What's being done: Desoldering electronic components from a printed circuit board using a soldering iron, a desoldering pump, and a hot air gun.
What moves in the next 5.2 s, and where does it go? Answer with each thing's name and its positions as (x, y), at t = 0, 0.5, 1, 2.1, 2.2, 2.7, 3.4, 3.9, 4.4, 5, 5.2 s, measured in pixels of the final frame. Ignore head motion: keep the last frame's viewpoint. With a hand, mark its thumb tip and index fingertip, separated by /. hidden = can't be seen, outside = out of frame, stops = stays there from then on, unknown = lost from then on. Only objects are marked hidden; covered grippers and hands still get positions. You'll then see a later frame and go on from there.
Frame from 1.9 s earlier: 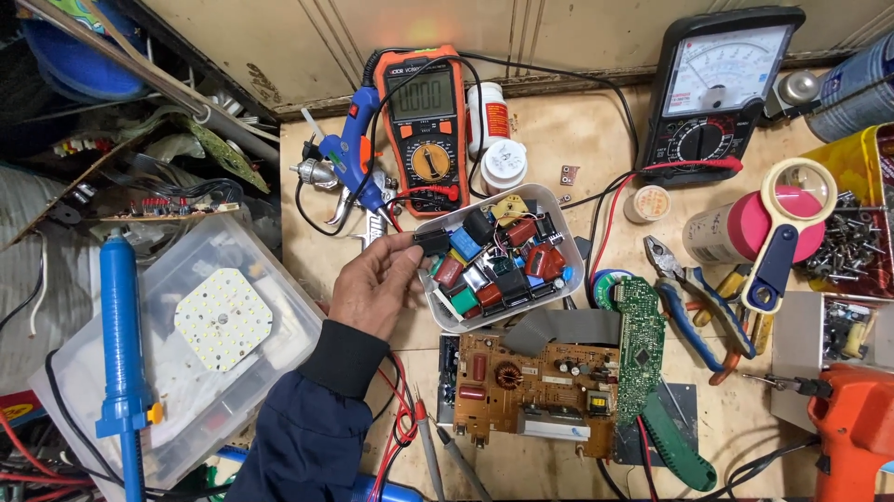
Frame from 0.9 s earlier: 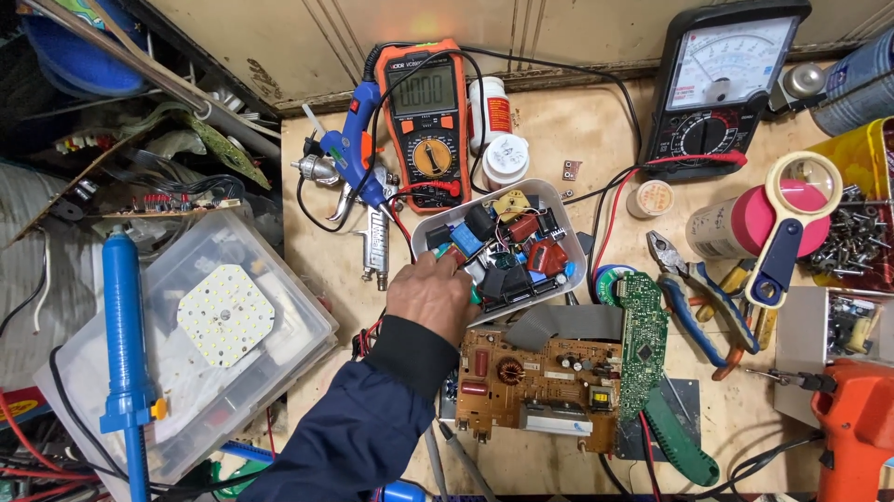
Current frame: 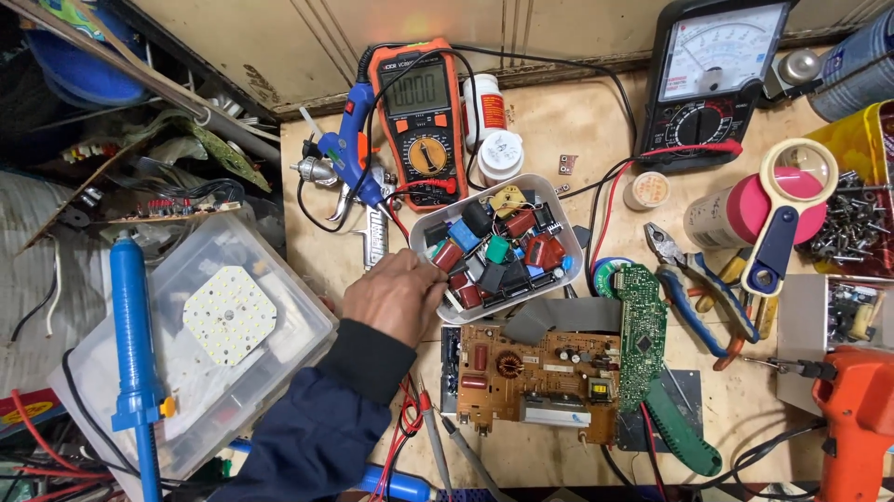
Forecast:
red film capacitor: (447, 257) (448, 256) (444, 260) (490, 346) (497, 355) (492, 357) (492, 356) (491, 356) (468, 350) (431, 405) (445, 385)
left hand: (442, 283)/(437, 282) (450, 289)/(440, 288) (439, 283)/(440, 284) (489, 362)/(496, 314) (489, 370)/(497, 332) (480, 373)/(494, 331) (482, 369)/(495, 328) (483, 365)/(496, 327) (481, 370)/(475, 326) (432, 425)/(425, 390) (443, 394)/(442, 369)

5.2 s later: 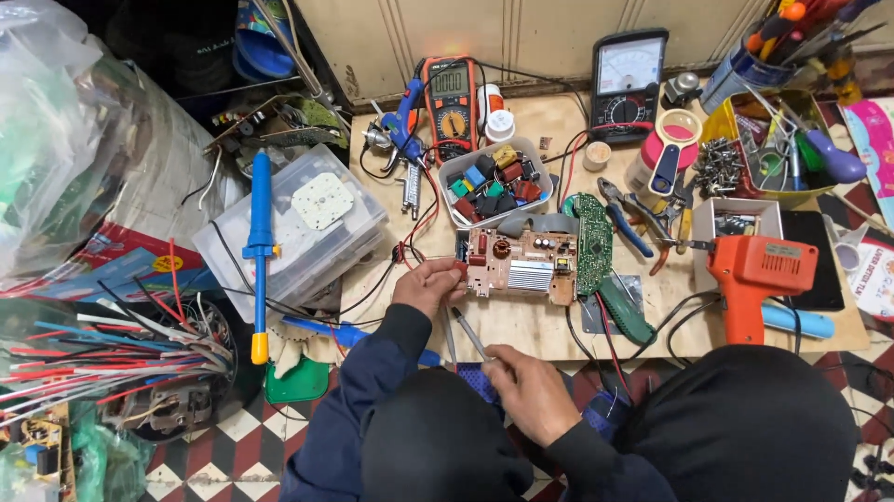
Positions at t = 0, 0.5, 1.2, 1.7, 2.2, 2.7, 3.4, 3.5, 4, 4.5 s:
red film capacitor: (460, 272) (466, 271) (469, 285) (470, 277) (473, 276) (458, 272) (402, 291) stops
large brown and green circuit board: (521, 265) (521, 265) (521, 265) (521, 265) (521, 265) (521, 265) (521, 265) (515, 261) (526, 245) (582, 207)
left hand: (458, 274)/(457, 264) (465, 282)/(468, 268) (477, 296)/(471, 278) (475, 288)/(454, 270) (478, 288)/(456, 268) (466, 286)/(441, 267) (471, 313)/(470, 287) (479, 309)/(484, 281) (502, 264)/(511, 252) (546, 170)/(546, 149)
right hand: (486, 367)/(486, 351) (498, 299)/(483, 306) (480, 285)/(478, 280) (483, 285)/(480, 282) (486, 286)/(481, 285) (492, 287)/(487, 285) (557, 287)/(559, 273) (550, 292)/(566, 261) (537, 291)/(567, 263) (617, 208)/(654, 162)

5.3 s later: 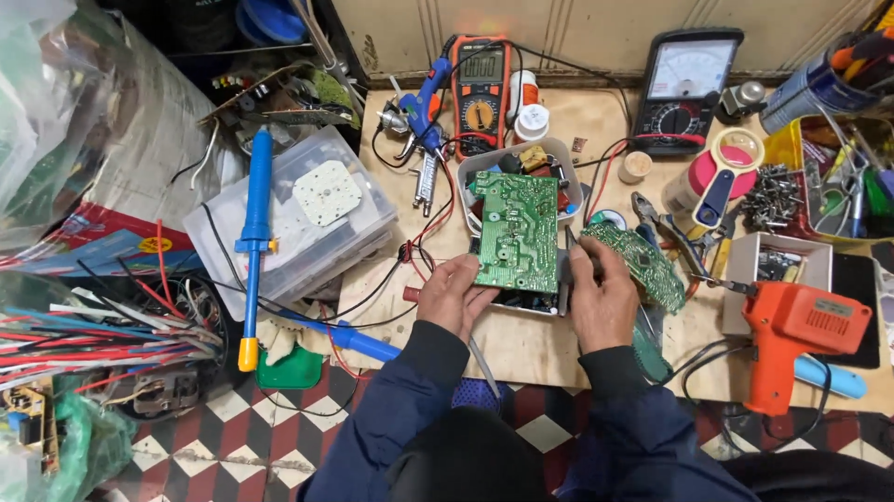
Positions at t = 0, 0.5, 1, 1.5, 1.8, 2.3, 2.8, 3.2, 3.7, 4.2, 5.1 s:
large brown and green circuit board: (518, 231) (518, 259) (472, 252) (474, 257) (492, 214) (505, 209) (506, 216) (500, 212) (499, 214) (506, 211) (484, 226)
narrow curved green circuit board: (637, 265) (639, 260) (624, 252) (635, 229) (630, 244) (645, 232) (642, 220) stops
left hand: (473, 260)/(468, 258) (475, 293)/(474, 289) (500, 308)/(488, 308) (500, 310)/(489, 305) (488, 266)/(479, 255) (482, 246)/(476, 243) (482, 252)/(478, 254) (479, 242)/(471, 251) (495, 278)/(488, 241) (501, 274)/(505, 231) (283, 233)/(244, 232)
right hand: (576, 248)/(584, 236) (545, 258)/(553, 249) (489, 230)/(487, 213) (507, 237)/(499, 221) (537, 212)/(534, 204) (534, 220)/(546, 209) (535, 234)/(543, 207) (533, 228)/(542, 203) (671, 273)/(700, 223) outside unknown

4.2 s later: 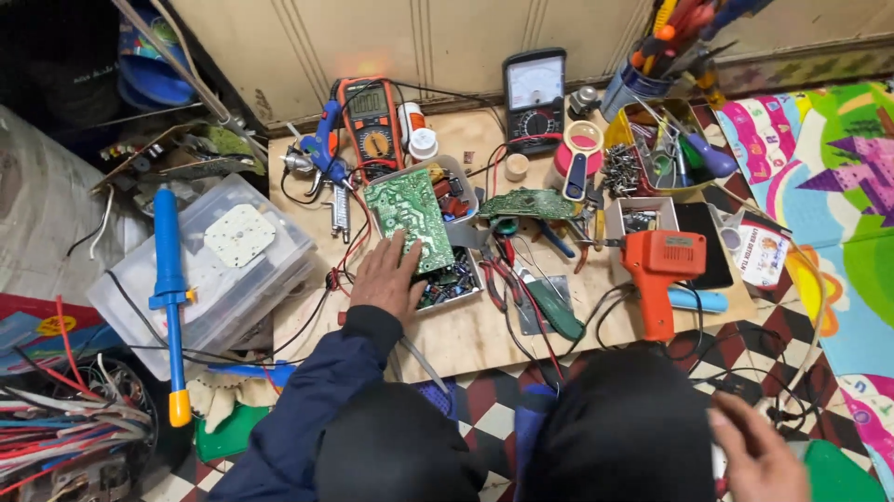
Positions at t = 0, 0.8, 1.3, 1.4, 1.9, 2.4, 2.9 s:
large brown and green circuit board: (409, 220) (389, 234) stops
blue desoldering pump with yellow cap: (169, 293) (164, 306) (90, 345) (96, 364) (190, 444) (120, 360) (378, 285)
left hand: (423, 281)/(417, 241) (197, 287)/(154, 297) (124, 329)/(100, 323) (132, 354)/(111, 327) (257, 425)/(246, 372) (181, 332)/(213, 268) (369, 307)/(348, 287)

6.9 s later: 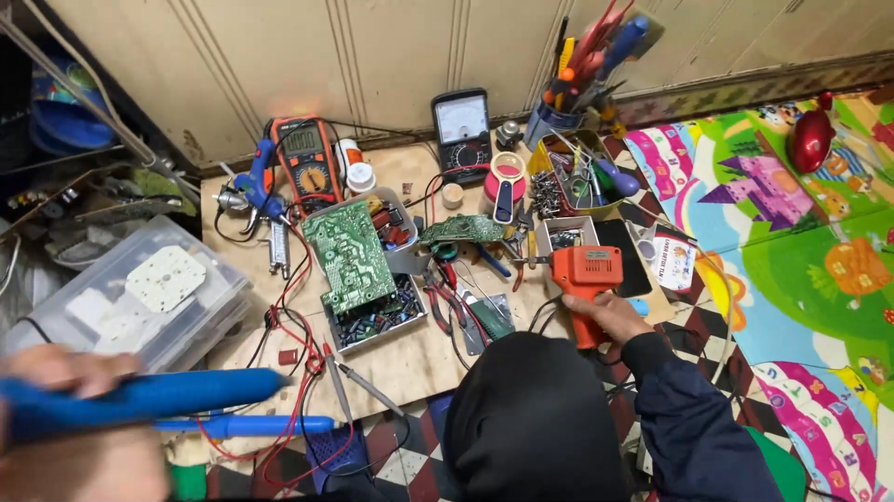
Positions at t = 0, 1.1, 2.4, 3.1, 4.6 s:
blue desoldering pump with yellow cap: (42, 411) (206, 337) (205, 347) (132, 352) (199, 274)
orange soldering gun: (587, 275) (639, 298) (633, 299) (554, 270) (464, 293)
left hand: (4, 402)/(7, 367) (211, 313)/(197, 308) (218, 321)/(206, 318) (168, 313)/(159, 323) (245, 265)/(178, 258)
right hand: (564, 297)/(597, 314) (606, 313)/(605, 329) (598, 315)/(606, 314) (499, 299)/(511, 280) (425, 330)/(438, 282)

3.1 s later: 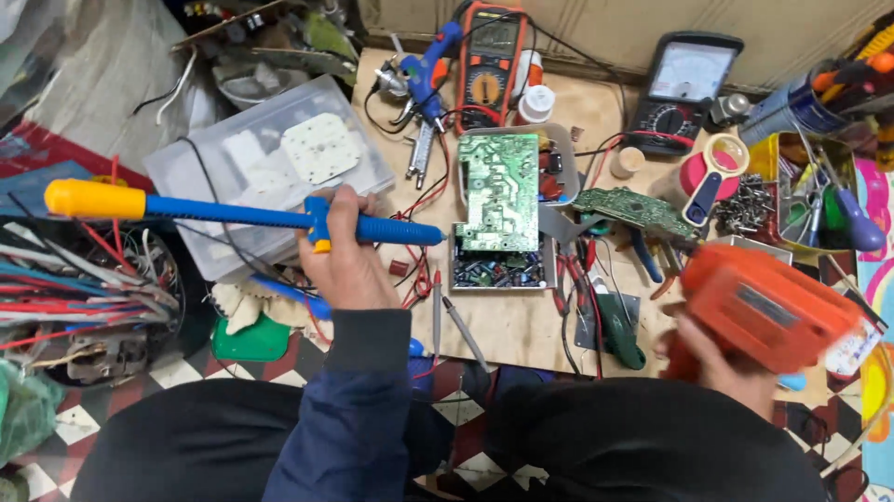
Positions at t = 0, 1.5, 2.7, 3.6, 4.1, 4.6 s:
large brown and green circuit board: (499, 192) (499, 192) (499, 192) (516, 193) (520, 162) (508, 173)
narrow curved green circuit board: (636, 212) (636, 212) (636, 212) (636, 212) (646, 204) (634, 193)
blue desoldering pump with yellow cap: (300, 220) (379, 160) (420, 207) (469, 200) (459, 157) (464, 184)
orange soldering gun: (761, 310) (614, 279) (601, 270) (660, 283) (678, 292) (679, 289)
left hand: (344, 194)/(328, 198) (428, 168)/(362, 133) (461, 214)/(450, 231) (498, 218)/(460, 231) (492, 185)/(460, 190) (491, 202)/(458, 217)
right hand: (681, 317)/(701, 299) (561, 305)/(591, 258) (562, 286)/(571, 285) (604, 298)/(616, 282) (623, 303)/(640, 277) (621, 300)/(636, 279)

